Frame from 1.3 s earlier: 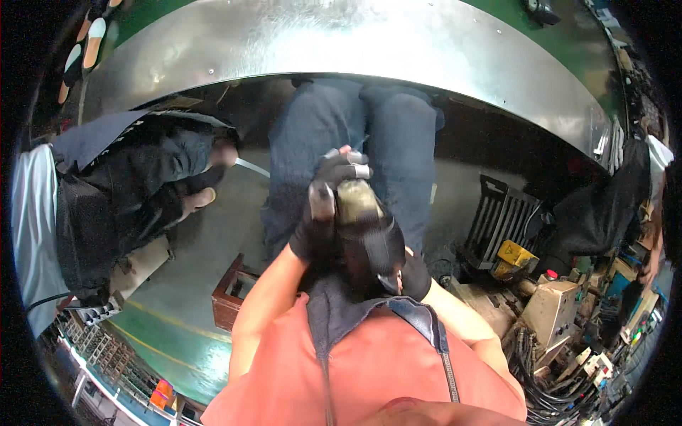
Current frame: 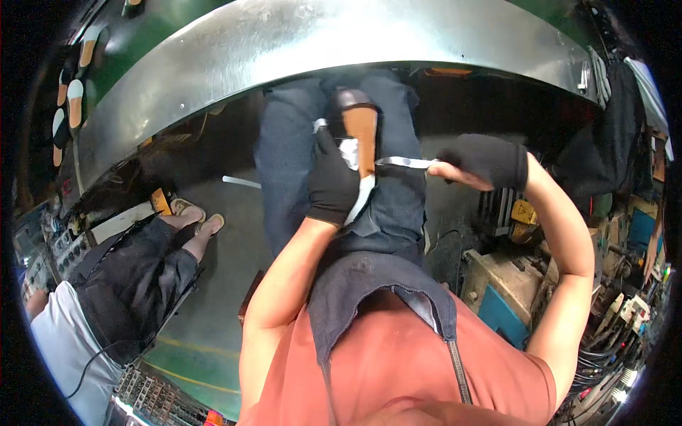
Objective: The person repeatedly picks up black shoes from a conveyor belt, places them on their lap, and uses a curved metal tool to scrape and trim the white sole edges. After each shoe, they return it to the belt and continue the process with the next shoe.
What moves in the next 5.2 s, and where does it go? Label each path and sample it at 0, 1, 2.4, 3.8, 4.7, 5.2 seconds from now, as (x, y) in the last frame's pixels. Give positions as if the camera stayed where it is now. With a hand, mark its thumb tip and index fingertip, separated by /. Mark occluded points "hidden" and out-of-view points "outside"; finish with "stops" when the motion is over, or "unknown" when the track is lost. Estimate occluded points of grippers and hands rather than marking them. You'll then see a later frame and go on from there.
black shoe with white and tan sole: (357, 149) (354, 149) (365, 144) (347, 143) outside outside
curved metal lasting pliers: (413, 163) (393, 205) (371, 188) (399, 183) (383, 136) (392, 137)
left hand: (352, 152)/(322, 124) (354, 185)/(342, 179) (347, 195)/(336, 162) (359, 186)/(333, 136) outside (225, 9)/(224, 4)
right hand: (431, 170)/(444, 172) (407, 217)/(412, 211) (388, 197)/(402, 193) (414, 196)/(422, 191) (386, 140)/(386, 166) (396, 148)/(387, 137)

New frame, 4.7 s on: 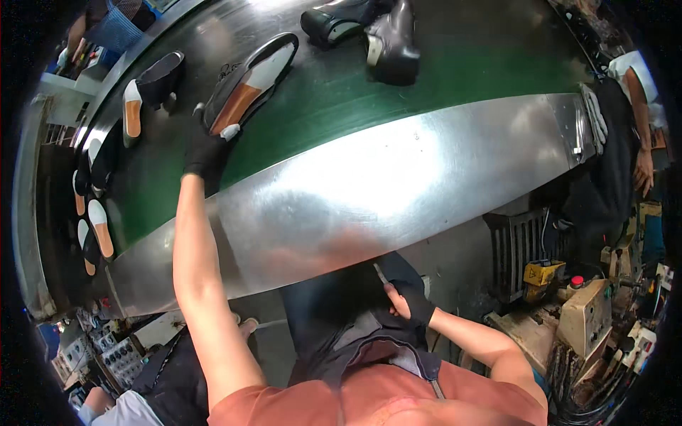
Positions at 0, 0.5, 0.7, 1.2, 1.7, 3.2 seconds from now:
black shoe with white and tan sole: (247, 87) (237, 153) (276, 333) (337, 346) (334, 366) (346, 318)
curved metal lasting pliers: (384, 279) (390, 285) (404, 302) (365, 344) (361, 353) (366, 344)
left hand: (241, 120)/(211, 104) (216, 209)/(213, 194) (229, 343)/(214, 316) (325, 328)/(338, 306) (307, 356)/(339, 327) (332, 327)/(313, 301)
right hand: (386, 286)/(389, 304) (394, 297)/(387, 282) (406, 315)/(397, 318) (373, 358)/(360, 356) (370, 365)/(354, 368) (370, 359)/(373, 366)

